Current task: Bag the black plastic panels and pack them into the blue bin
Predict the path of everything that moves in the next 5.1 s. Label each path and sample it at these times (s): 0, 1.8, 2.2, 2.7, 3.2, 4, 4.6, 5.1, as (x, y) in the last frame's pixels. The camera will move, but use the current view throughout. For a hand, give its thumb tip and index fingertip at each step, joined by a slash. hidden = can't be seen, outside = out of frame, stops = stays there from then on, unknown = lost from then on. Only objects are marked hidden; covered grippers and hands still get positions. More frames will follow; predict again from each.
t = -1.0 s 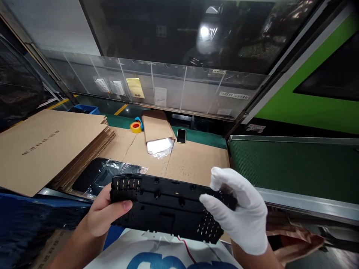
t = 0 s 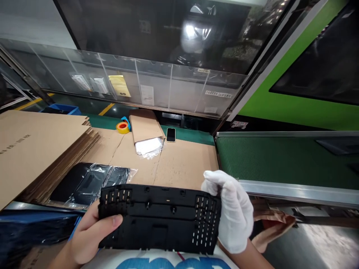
black vented plastic panel: (159, 218) (158, 220) (158, 220) (157, 218) (157, 219) (157, 218) (157, 216) (163, 187)
left hand: (124, 213)/(118, 206) (126, 221)/(121, 212) (125, 220)/(118, 212) (122, 218)/(117, 212) (124, 218)/(118, 212) (123, 220)/(118, 211) (127, 215)/(119, 208) (140, 201)/(146, 197)
right hand: (226, 186)/(211, 176) (217, 182)/(208, 199) (214, 181)/(206, 199) (206, 175)/(197, 194) (206, 176)/(199, 196) (207, 175)/(203, 196) (212, 178)/(200, 180) (203, 167)/(193, 168)

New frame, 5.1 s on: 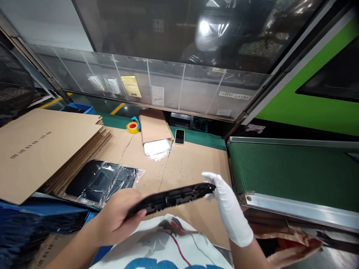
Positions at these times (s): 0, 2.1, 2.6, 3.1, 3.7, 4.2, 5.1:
black vented plastic panel: (171, 198) hidden hidden (189, 192) (190, 192) (189, 191) (168, 161)
left hand: (146, 212)/(152, 208) (155, 152)/(153, 144) (152, 148)/(153, 145) (152, 153)/(153, 149) (151, 151)/(151, 153) (152, 146)/(151, 144) (153, 151)/(159, 148)

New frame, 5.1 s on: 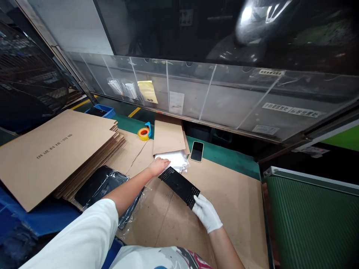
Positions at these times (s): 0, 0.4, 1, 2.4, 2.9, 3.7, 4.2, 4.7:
black vented plastic panel: (179, 186) (183, 180) (179, 171) (179, 193) outside outside outside (104, 227)
clear plastic bag: (173, 162) (174, 162) (171, 164) (178, 187) outside outside outside (111, 223)
left hand: (164, 166)/(171, 163) (164, 168)/(173, 164) (163, 171)/(171, 164) (181, 241)/(194, 229) (168, 247)/(172, 235) (156, 262)/(160, 255) (131, 231)/(127, 215) (112, 230)/(119, 229)
right hand: (195, 195)/(191, 190) (196, 191)/(195, 186) (186, 182)/(186, 180) (191, 203)/(189, 203) (185, 254)/(176, 241) outside/(175, 253) (153, 233)/(157, 243) (126, 232)/(136, 226)

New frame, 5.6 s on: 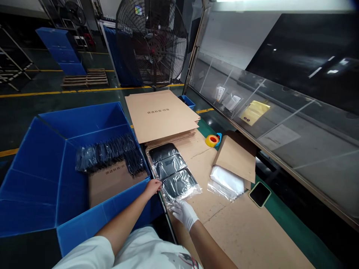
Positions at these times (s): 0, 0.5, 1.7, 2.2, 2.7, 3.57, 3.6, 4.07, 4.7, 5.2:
black vented plastic panel: (179, 185) (180, 184) (176, 173) stops
clear plastic bag: (181, 187) (181, 187) (177, 174) stops

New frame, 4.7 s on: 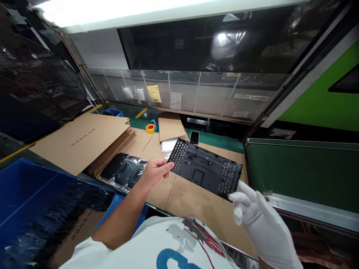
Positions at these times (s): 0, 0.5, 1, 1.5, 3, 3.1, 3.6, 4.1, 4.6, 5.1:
black vented plastic panel: (204, 169) (198, 188) (200, 189) (201, 189) (200, 188) (199, 186) (190, 162) (186, 170) (188, 172) (184, 177)
clear plastic bag: hidden hidden (174, 148) (174, 148) (176, 147) (176, 147) (175, 147) (175, 151) (174, 155) (175, 159)
right hand: (254, 192)/(235, 182) (230, 184)/(225, 182) unknown

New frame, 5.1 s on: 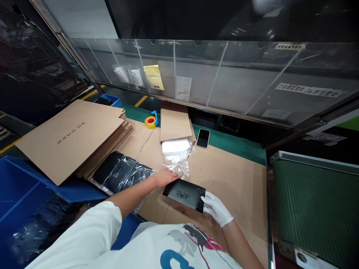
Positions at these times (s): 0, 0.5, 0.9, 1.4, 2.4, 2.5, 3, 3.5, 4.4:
black vented plastic panel: (185, 194) (190, 187) (187, 182) (186, 189) (181, 183) (180, 185) (189, 186) (173, 226) (201, 232)
clear plastic bag: (176, 166) (174, 168) (175, 173) (174, 177) (178, 180) (177, 183) (182, 189) (172, 225) (196, 229)
left hand: (173, 179)/(180, 179) (175, 187)/(184, 182) (181, 194)/(189, 185) (189, 175)/(192, 173) (175, 183)/(173, 189) (175, 188)/(172, 192) (180, 215)/(175, 215) (170, 201)/(167, 206) (177, 233)/(173, 241)
right hand: (201, 196)/(199, 192) (201, 196)/(201, 192) (197, 192)/(196, 188) (194, 194)/(195, 190) (188, 194)/(189, 190) (188, 196)/(189, 192) (198, 204)/(197, 198) (191, 218)/(192, 218) (192, 223)/(194, 213)

